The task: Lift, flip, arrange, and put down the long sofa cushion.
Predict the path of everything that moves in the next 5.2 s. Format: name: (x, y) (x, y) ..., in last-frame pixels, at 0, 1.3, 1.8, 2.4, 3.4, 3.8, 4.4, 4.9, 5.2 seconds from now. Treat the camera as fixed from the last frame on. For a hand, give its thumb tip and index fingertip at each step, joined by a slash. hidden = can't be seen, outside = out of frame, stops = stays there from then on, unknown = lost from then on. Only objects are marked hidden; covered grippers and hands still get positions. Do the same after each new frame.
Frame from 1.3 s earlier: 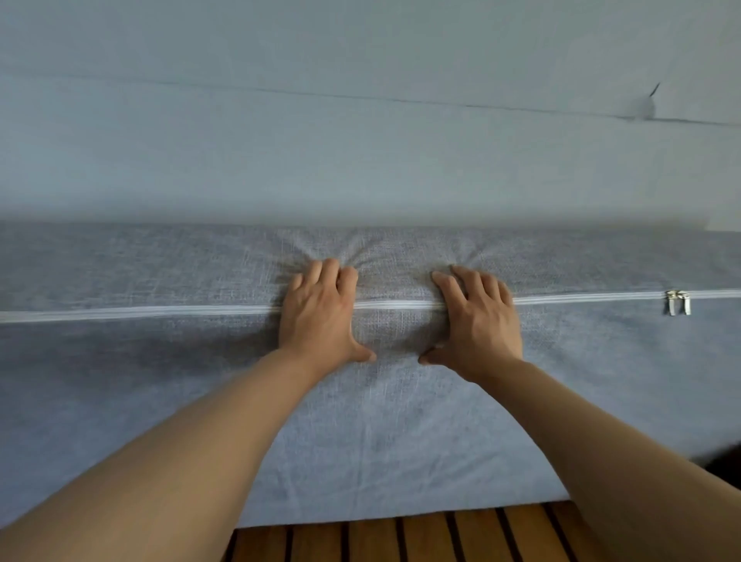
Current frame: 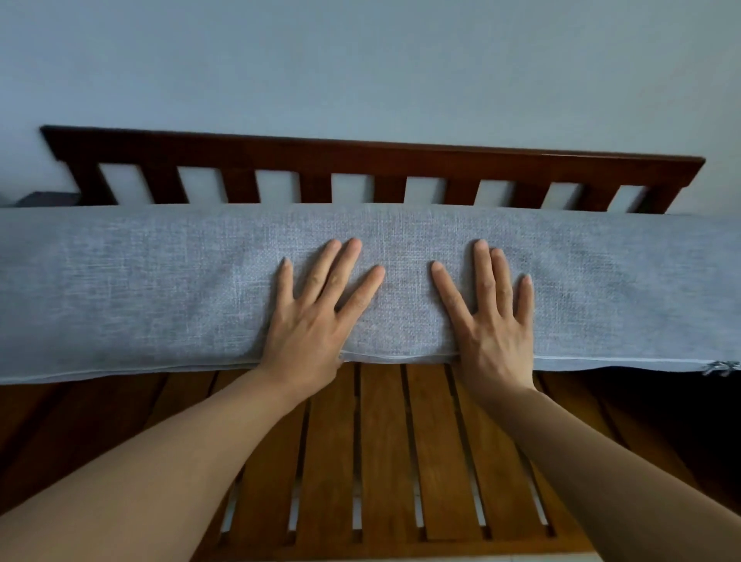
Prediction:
long gray sofa cushion: (370, 287) (362, 426) (365, 422) (378, 405) (512, 404) (548, 397) (551, 406) (478, 402) (414, 396)
left hand: (335, 347)/(372, 261) (349, 518)/(377, 444) (338, 541)/(363, 469) (362, 543)/(384, 472) (637, 544)/(653, 474) (661, 541)/(681, 472) (667, 551)/(684, 474) outside/(563, 477) outside/(454, 475)
right hand: (453, 333)/(445, 258) (410, 503)/(396, 444) (407, 540)/(393, 466) (424, 553)/(418, 473) (700, 546)/(680, 473) (720, 554)/(698, 467) (718, 534)/(708, 459) (612, 533)/(608, 463) (505, 537)/(501, 464)

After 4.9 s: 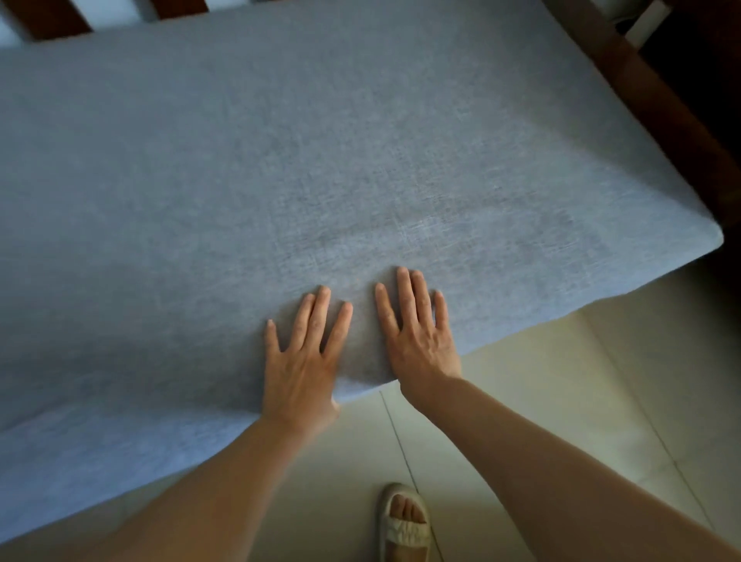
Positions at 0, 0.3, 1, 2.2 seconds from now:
long gray sofa cushion: (174, 249) (65, 274) outside outside
left hand: (330, 410)/(338, 307) (183, 476)/(176, 360) outside outside
right hand: (401, 350)/(386, 273) (261, 406)/(214, 332) (20, 487)/outside outside

